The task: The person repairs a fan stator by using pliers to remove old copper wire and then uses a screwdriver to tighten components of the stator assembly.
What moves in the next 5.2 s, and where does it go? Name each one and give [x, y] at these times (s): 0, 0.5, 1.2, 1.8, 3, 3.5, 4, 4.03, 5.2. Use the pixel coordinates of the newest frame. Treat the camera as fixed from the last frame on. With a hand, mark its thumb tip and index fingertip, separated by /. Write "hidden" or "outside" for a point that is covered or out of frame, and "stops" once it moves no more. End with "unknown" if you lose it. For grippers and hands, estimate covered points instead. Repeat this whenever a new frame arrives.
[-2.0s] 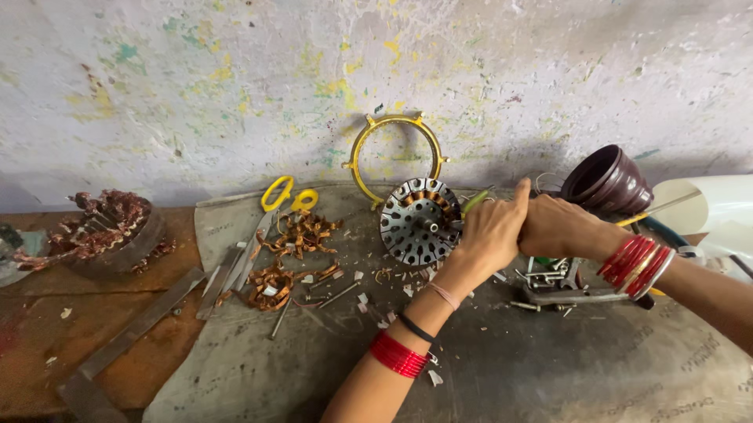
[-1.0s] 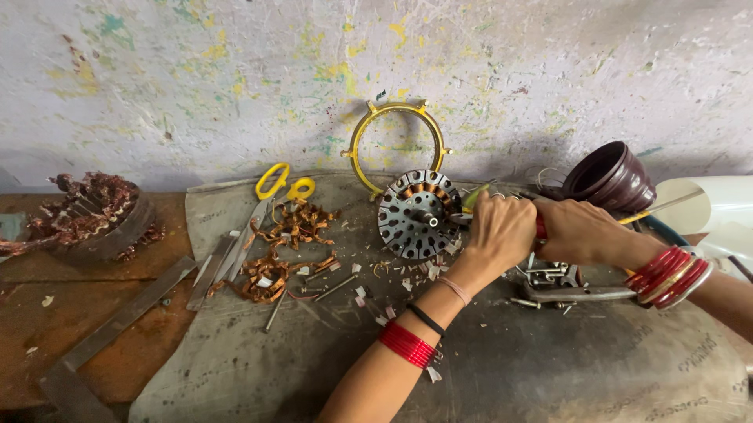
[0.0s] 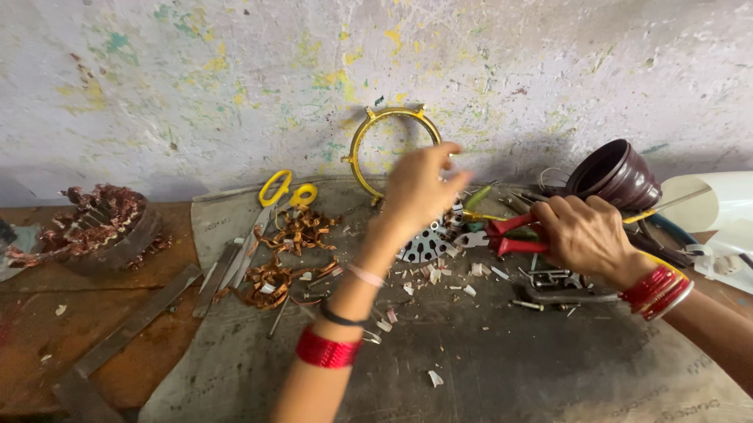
red-handled pliers: [511, 236] [520, 227] [506, 227] [505, 226] [500, 214] [505, 220] stops
left hand: [468, 174]/[460, 153] [415, 180]/[420, 180] [415, 178]/[418, 195] [415, 179]/[417, 197] [426, 185]/[422, 187] [427, 183]/[423, 186] [425, 185]/[420, 187] [425, 184]/[420, 186] [420, 175]/[418, 179]
right hand: [535, 233]/[541, 211] [555, 245]/[547, 229] [538, 244]/[517, 199] [523, 235]/[520, 208] [532, 222]/[525, 234] [534, 243]/[512, 232] [526, 250]/[518, 248] [527, 250]/[519, 247] [511, 229]/[508, 195]

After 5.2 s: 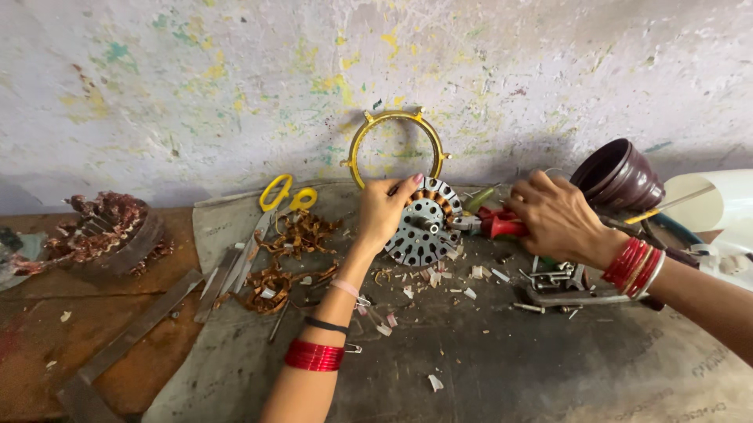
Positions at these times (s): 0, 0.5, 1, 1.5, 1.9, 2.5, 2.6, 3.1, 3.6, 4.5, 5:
left hand: [419, 178]/[417, 182] [419, 179]/[418, 187] [416, 179]/[416, 179] [418, 178]/[418, 186] [417, 179]/[418, 184] [431, 189]/[420, 162] [472, 220]/[483, 181] [501, 227]/[509, 237] [504, 220]/[509, 232] [426, 170]/[417, 177] [422, 175]/[417, 193]
right hand: [512, 230]/[508, 196] [527, 224]/[494, 209] [521, 221]/[498, 199] [517, 221]/[518, 203] [530, 223]/[524, 214] [531, 241]/[528, 225] [534, 239]/[529, 229] [534, 238]/[531, 218] [529, 240]/[532, 223] [532, 236]/[525, 229] [503, 233]/[520, 236]

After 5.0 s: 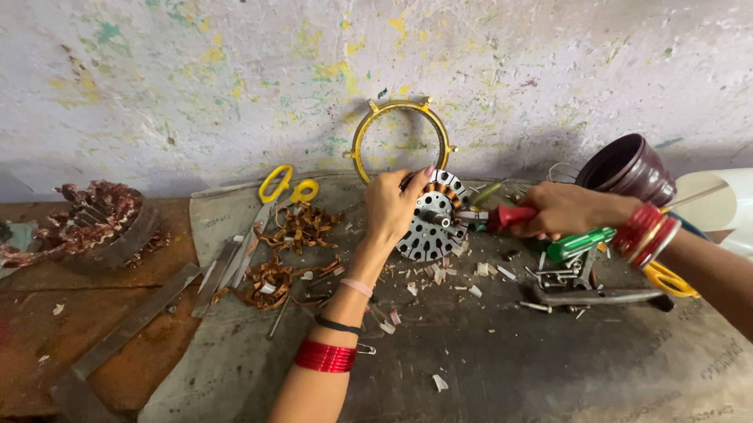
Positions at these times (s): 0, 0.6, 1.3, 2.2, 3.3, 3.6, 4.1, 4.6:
red-handled pliers: [511, 217] [512, 218] [513, 222] [531, 223] [525, 227] [517, 229] [513, 224] [507, 223]
left hand: [430, 170]/[424, 188] [431, 169]/[423, 182] [446, 186]/[436, 164] [530, 230]/[525, 237] [502, 215]/[509, 181] [426, 165]/[415, 189] [428, 170]/[425, 187] [425, 173]/[423, 182]
right hand: [512, 231]/[529, 235] [518, 231]/[516, 224] [536, 244]/[529, 222] [551, 241]/[555, 234] [547, 242]/[545, 223] [544, 239]/[536, 214] [522, 236]/[524, 244] [515, 228]/[511, 226]

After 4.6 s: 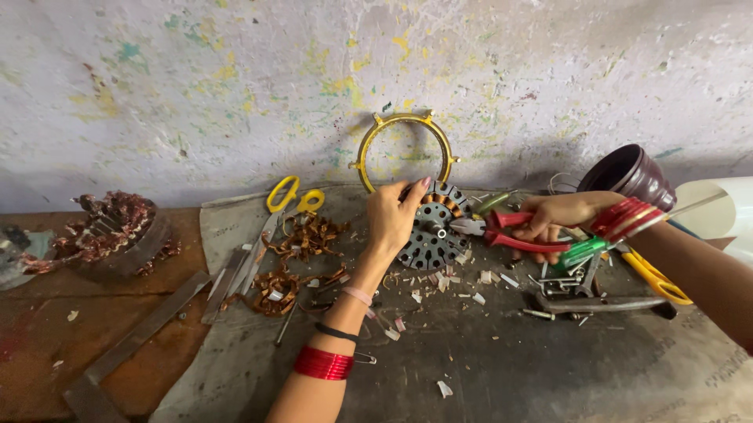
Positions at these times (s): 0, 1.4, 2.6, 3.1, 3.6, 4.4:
red-handled pliers: [507, 229] [517, 211] [513, 216] [514, 219] [512, 226] [516, 226]
left hand: [426, 179]/[425, 188] [429, 204]/[420, 177] [419, 195]/[431, 189] [424, 196]/[431, 187] [426, 194]/[436, 191] [430, 191]/[437, 195]
right hand: [515, 234]/[511, 232] [545, 237]/[530, 176] [522, 223]/[520, 183] [528, 226]/[522, 186] [529, 240]/[521, 204] [545, 254]/[509, 236]

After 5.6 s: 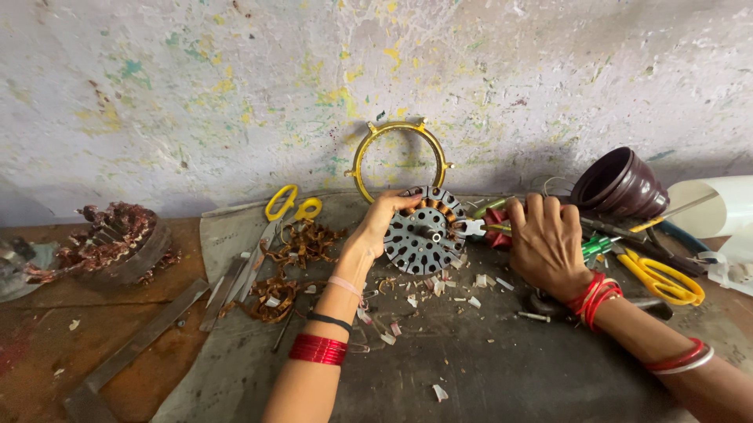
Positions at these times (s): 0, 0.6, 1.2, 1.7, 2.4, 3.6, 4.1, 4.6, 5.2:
red-handled pliers: [504, 228] [508, 233] [526, 225] [512, 229] [497, 225] [494, 235] [496, 238] stops
left hand: [414, 198]/[416, 206] [415, 199]/[414, 207] [412, 195]/[416, 200] [406, 193]/[415, 198] [397, 187]/[407, 188] [406, 178]/[398, 206] [415, 183]/[418, 196] [416, 182]/[417, 198] [416, 181]/[416, 202]
right hand: [511, 228]/[514, 207] [529, 259]/[490, 218] [532, 246]/[536, 231] [521, 253]/[518, 198] [494, 242]/[502, 190] [495, 244]/[492, 210] [496, 268]/[493, 219] [492, 262]/[497, 228] [490, 262]/[496, 229]

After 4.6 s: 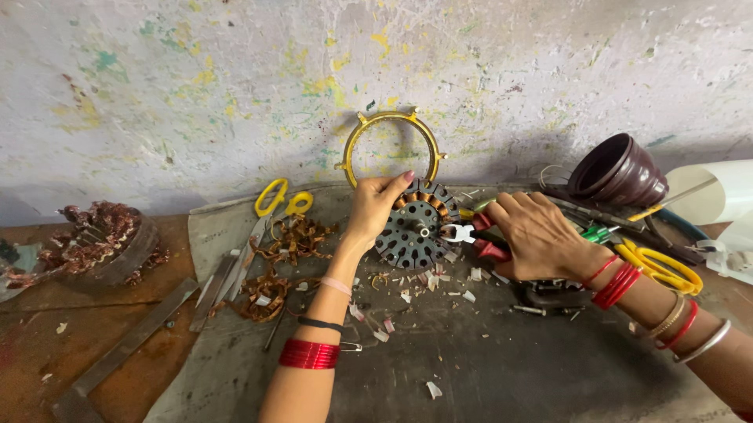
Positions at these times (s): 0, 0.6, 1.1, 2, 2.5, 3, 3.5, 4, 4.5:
red-handled pliers: [492, 234] [492, 236] [493, 230] [553, 206] [508, 213] [513, 207] [508, 208] [502, 210] [500, 216]
left hand: [410, 176]/[412, 193] [410, 175]/[410, 197] [407, 176]/[408, 196] [415, 198]/[416, 181] [414, 204]/[415, 188] [415, 196]/[402, 184] [406, 203]/[413, 187] [406, 192]/[415, 192] [416, 200]/[422, 191]
right hand: [489, 257]/[494, 222] [487, 257]/[493, 223] [499, 239]/[492, 209] [530, 210]/[533, 206] [500, 225]/[505, 204] [515, 216]/[514, 187] [513, 220]/[508, 176] [502, 232]/[505, 176] [506, 239]/[504, 188]

